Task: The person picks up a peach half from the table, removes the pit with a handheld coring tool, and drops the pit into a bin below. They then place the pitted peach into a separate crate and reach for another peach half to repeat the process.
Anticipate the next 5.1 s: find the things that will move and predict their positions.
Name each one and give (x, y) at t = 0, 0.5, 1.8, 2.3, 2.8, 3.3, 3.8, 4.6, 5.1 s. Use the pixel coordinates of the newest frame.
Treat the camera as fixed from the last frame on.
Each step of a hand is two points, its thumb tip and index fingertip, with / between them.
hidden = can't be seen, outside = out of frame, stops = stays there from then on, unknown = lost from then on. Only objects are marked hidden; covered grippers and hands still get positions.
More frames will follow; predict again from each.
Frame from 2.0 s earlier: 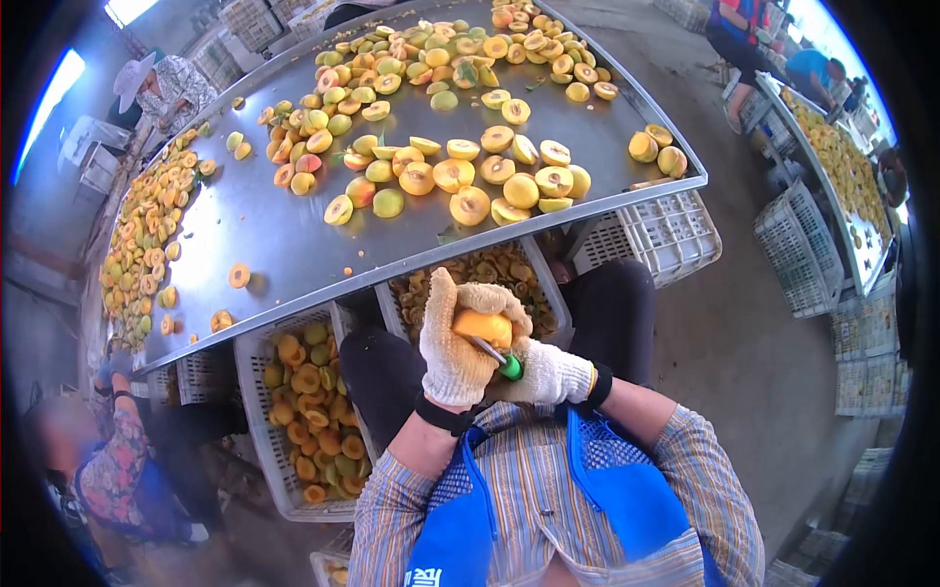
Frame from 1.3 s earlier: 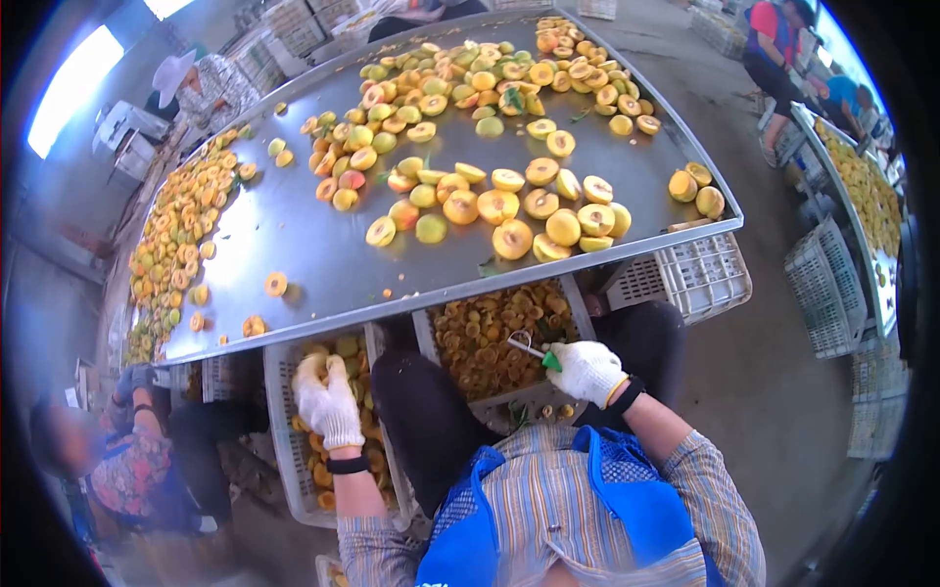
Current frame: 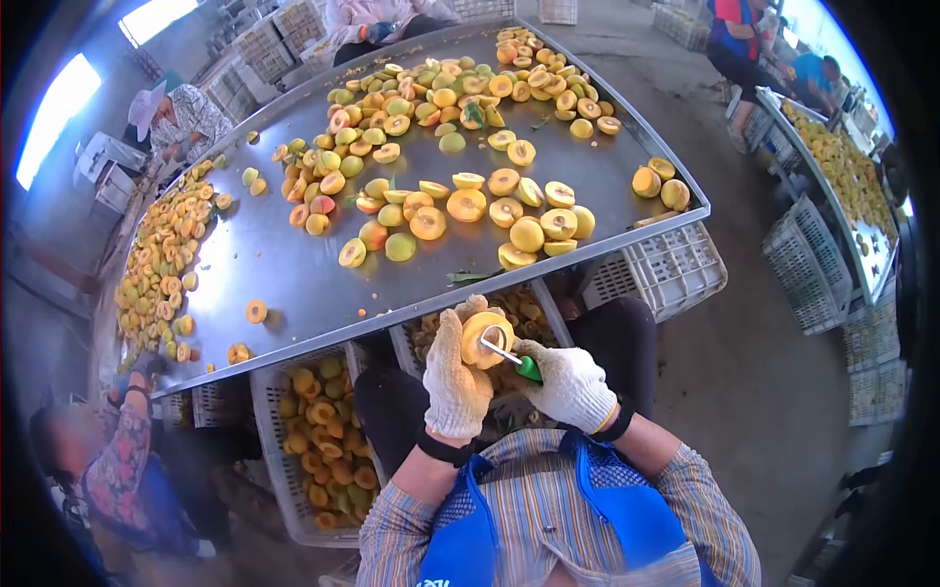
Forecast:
green-handled coring tool: (517, 361) (520, 367) (513, 395) (517, 402) (505, 404) (508, 376) (503, 376) (499, 378) (486, 382)
yellow peach half: (486, 339) (495, 350) (497, 369) (504, 379) (494, 369) (421, 332) hidden hidden hidden
rounded yellow peach half: (580, 222) (580, 222) (580, 222) (580, 222) (580, 222) (580, 222) (580, 222) (527, 239) (450, 257)
left hand: (440, 316)/(478, 305) (452, 321)/(492, 319) (475, 324)/(507, 343) (502, 329)/(520, 362) (464, 324)/(497, 343) (376, 311)/(413, 306) (279, 376)/(256, 375) (530, 253)/(540, 236) (440, 203)/(418, 203)
right hand: (514, 380)/(515, 348) (521, 380)/(521, 372) (514, 421)/(508, 410) (508, 435)/(501, 425) (495, 431)/(496, 418) (501, 412)/(503, 402) (514, 393)/(517, 387) (510, 390)/(505, 375) (496, 394)/(500, 390)

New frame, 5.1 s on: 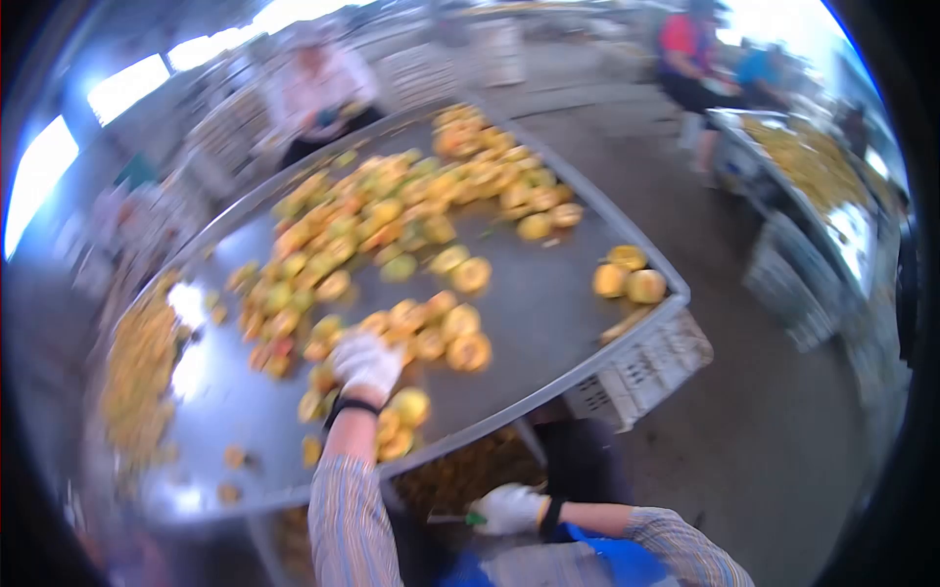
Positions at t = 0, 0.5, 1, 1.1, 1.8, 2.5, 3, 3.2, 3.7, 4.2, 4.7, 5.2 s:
green-handled coring tool: (464, 518) (468, 507) (472, 496) (475, 506) (486, 535) (496, 533) (490, 543) (479, 557) (481, 496) (457, 511) (452, 538) (467, 542)
yellow peach half: (412, 371) (413, 382) (357, 525) (358, 538) (443, 524) (464, 541) (467, 547) (448, 537) hidden hidden hidden hidden
yellow peach half: (320, 452) (320, 452) (320, 452) (320, 452) (320, 452) (320, 452) (320, 452) (320, 452) (320, 452) (313, 465) (408, 537) (425, 546)
left hand: (393, 345)/(371, 346) (414, 388)/(405, 366) (340, 522)/(355, 507) (343, 539)/(358, 518) (391, 520)/(425, 494) (421, 522)/(456, 514) (453, 522)/(477, 525) (409, 512)/(445, 515) (286, 501)/(252, 490) (319, 470)/(313, 441) (365, 530)/(402, 502) (381, 531)/(427, 514)
right hand: (475, 530)/(480, 522) (473, 523)/(473, 511) (482, 515)/(487, 502) (478, 531)/(486, 521) (485, 551)/(482, 517) (496, 552)/(494, 535) (494, 564)/(497, 553) outside (482, 518)/(493, 497) (454, 532)/(448, 501) (453, 553)/(445, 529) (466, 568)/(466, 540)

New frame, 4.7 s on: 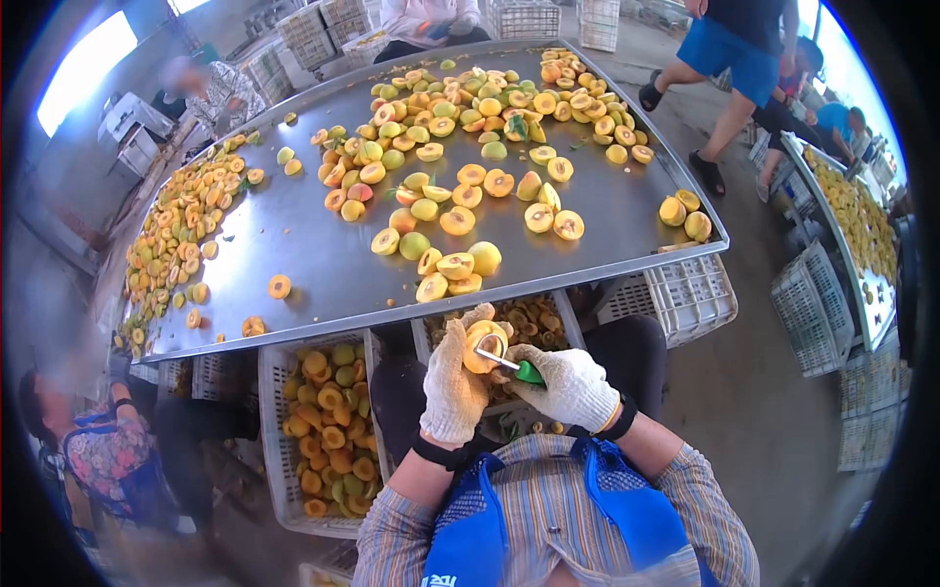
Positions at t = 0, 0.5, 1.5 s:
green-handled coring tool: (517, 367) (521, 387) (527, 400)
yellow peach half: (485, 345) (497, 361) (508, 368)
left hand: (447, 324)/(486, 310) (460, 332)/(506, 327) (472, 314)/(521, 355)
right hand: (514, 385)/(512, 356) (514, 415)/(518, 387) (521, 447)/(500, 435)

